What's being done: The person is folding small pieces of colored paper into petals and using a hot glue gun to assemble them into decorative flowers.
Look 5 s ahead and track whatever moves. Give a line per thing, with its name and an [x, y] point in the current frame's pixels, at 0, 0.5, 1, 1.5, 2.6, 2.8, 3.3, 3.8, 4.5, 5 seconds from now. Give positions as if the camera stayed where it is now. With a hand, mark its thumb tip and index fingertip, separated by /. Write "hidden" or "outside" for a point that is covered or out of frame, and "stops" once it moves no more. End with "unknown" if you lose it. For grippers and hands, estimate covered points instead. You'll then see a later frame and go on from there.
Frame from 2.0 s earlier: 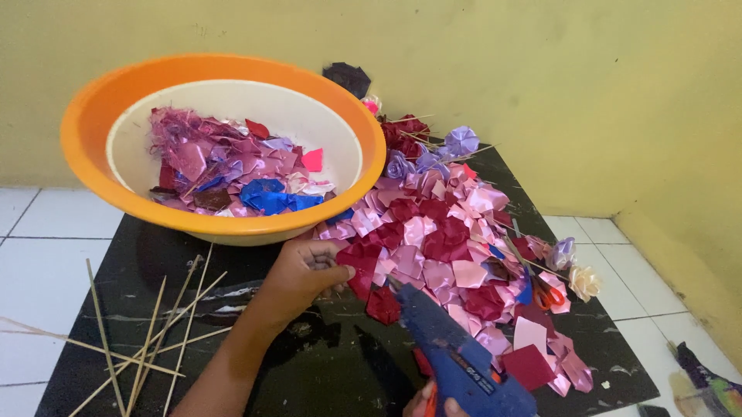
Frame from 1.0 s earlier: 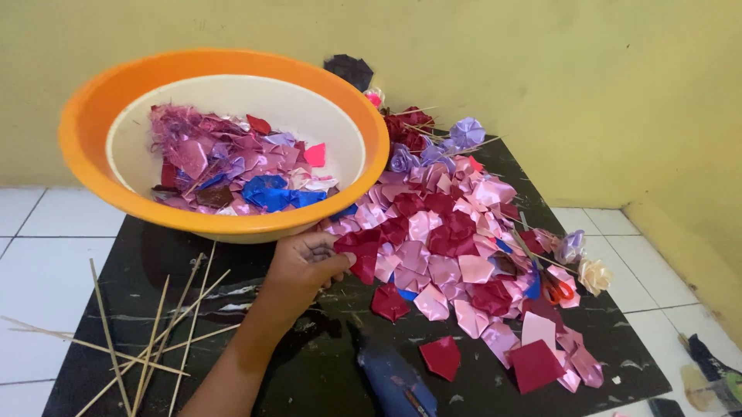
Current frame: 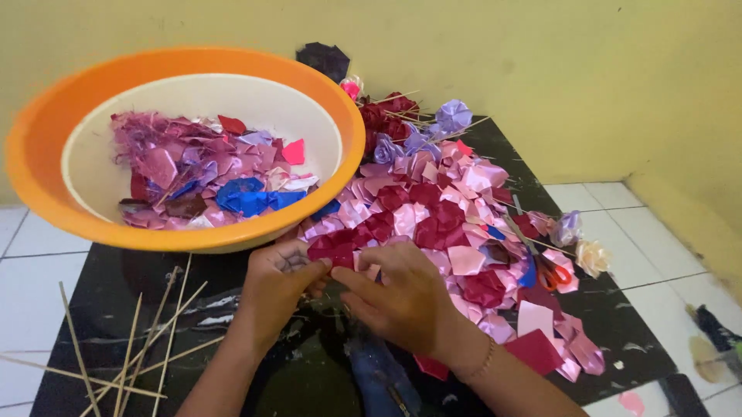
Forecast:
dark red folded petal: [334, 249] [348, 259] [356, 265] [359, 265] [358, 263] [357, 264] [352, 269] [350, 259] stops
left hand: [324, 266]/[324, 270] [339, 281]/[344, 274] [344, 285]/[349, 282] [346, 286]/[352, 280] [350, 288]/[353, 282] [349, 288]/[352, 281] [336, 289]/[343, 282] [341, 280]/[345, 279] [345, 283]/[345, 288] [341, 277]/[345, 281]
right hand: [347, 291]/[338, 271] [359, 277]/[370, 262] [356, 290]/[354, 260] [362, 285]/[361, 277] [364, 280]/[366, 278] [365, 279]/[365, 278] [370, 267]/[359, 245] [373, 259]/[365, 252] [358, 287]/[360, 246] [371, 260]/[362, 252]

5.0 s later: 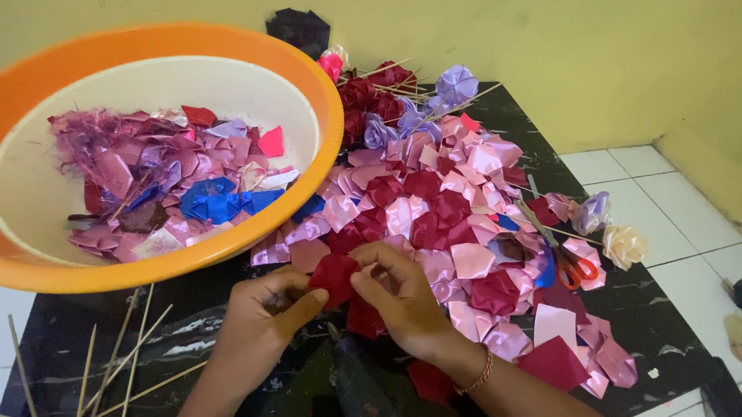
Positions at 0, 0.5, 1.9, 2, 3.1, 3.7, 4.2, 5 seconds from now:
dark red folded petal: [334, 278] [336, 272] [442, 208] stops
left hand: [322, 300]/[328, 304] [317, 289]/[322, 294] [305, 293]/[305, 293] [304, 294]/[304, 291] [309, 296]/[306, 298] stops
right hand: [356, 280]/[344, 269] [359, 274]/[352, 265] [486, 186]/[473, 197] [482, 187]/[478, 195] [550, 178]/[485, 171] [596, 187]/[524, 144] [512, 192]/[517, 193] [467, 220]/[472, 223]

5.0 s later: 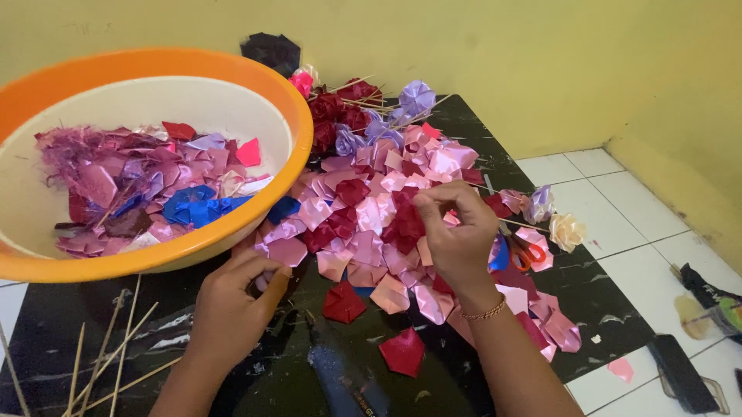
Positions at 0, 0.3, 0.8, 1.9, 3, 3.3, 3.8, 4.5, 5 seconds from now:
dark red square piece: [533, 334] [533, 334] [533, 334] [533, 334] [533, 334] [482, 340] [352, 284] [272, 279] [307, 274]
left hand: [285, 277]/[284, 278] [285, 276]/[284, 279] [286, 276]/[285, 279] [274, 263]/[266, 298] [270, 275]/[255, 283] [274, 271]/[245, 296] [301, 298]/[287, 273] [273, 277]/[276, 261] [270, 260]/[288, 255]
right hand: [416, 199]/[421, 201] [411, 202]/[404, 205] [388, 221]/[387, 225] [369, 259]/[371, 261] [505, 322]/[500, 298] [503, 347]/[497, 336] [381, 289]/[384, 273] [332, 271]/[328, 268] [325, 262]/[321, 256]

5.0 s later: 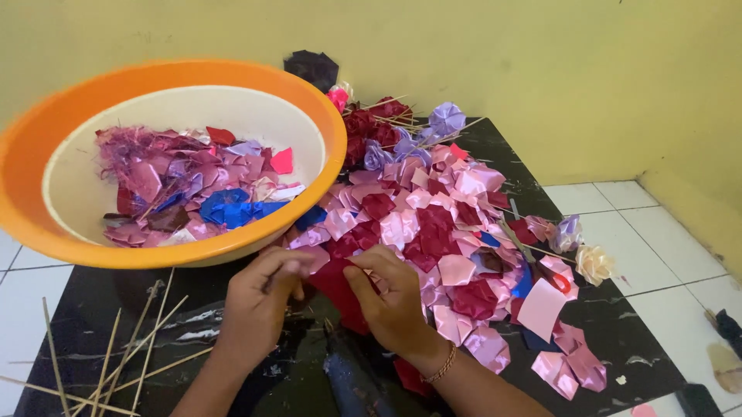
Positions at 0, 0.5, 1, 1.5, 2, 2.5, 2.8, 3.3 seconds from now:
dark red square piece: [335, 284] [335, 287] [334, 283] [330, 288] [332, 289] [337, 310] [338, 320] [339, 308]
left hand: [296, 266]/[314, 262] [327, 294]/[329, 291] [326, 293]/[329, 294] [319, 290]/[326, 290] [318, 288]/[326, 287] [328, 297]/[332, 300] [330, 300]/[334, 306] [327, 296]/[332, 299]
right hand: [349, 273]/[345, 266] [334, 280]/[339, 271] [335, 282]/[339, 255] [339, 284]/[340, 254] [335, 286]/[340, 257] [333, 286]/[333, 280] [332, 289]/[329, 284] [350, 274]/[333, 268]

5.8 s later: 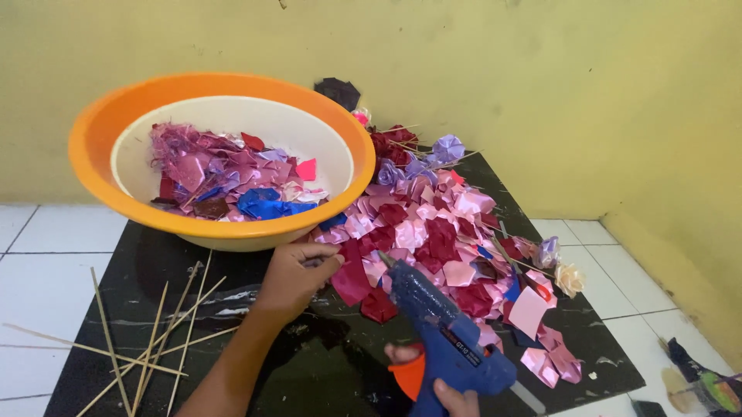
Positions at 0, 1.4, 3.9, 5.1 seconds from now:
blue hot glue gun: [446, 336] [435, 334] [378, 363] [378, 363]
dark red square piece: [350, 273] [355, 291] [360, 282] [365, 294]
left hand: [338, 263]/[342, 256] [345, 269]/[350, 269] [347, 265]/[353, 266] [355, 286]/[359, 290]
right hand: [435, 379]/[422, 333] [439, 365]/[424, 328] unknown

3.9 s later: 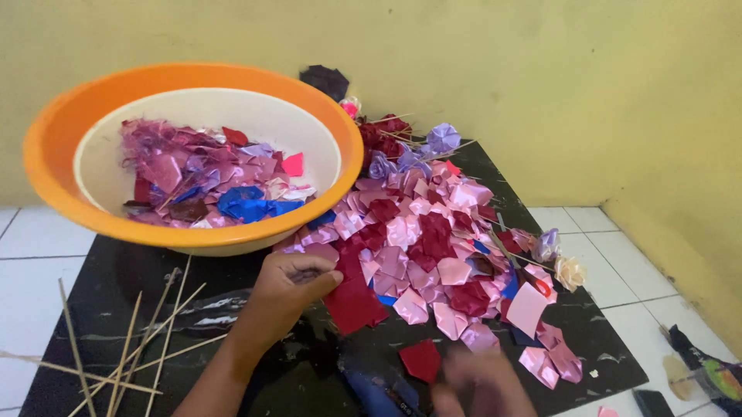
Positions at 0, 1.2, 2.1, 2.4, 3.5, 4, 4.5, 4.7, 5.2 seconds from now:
dark red square piece: [351, 297] [358, 309] stops
left hand: [337, 278]/[344, 279] [347, 300]/[352, 304] stops

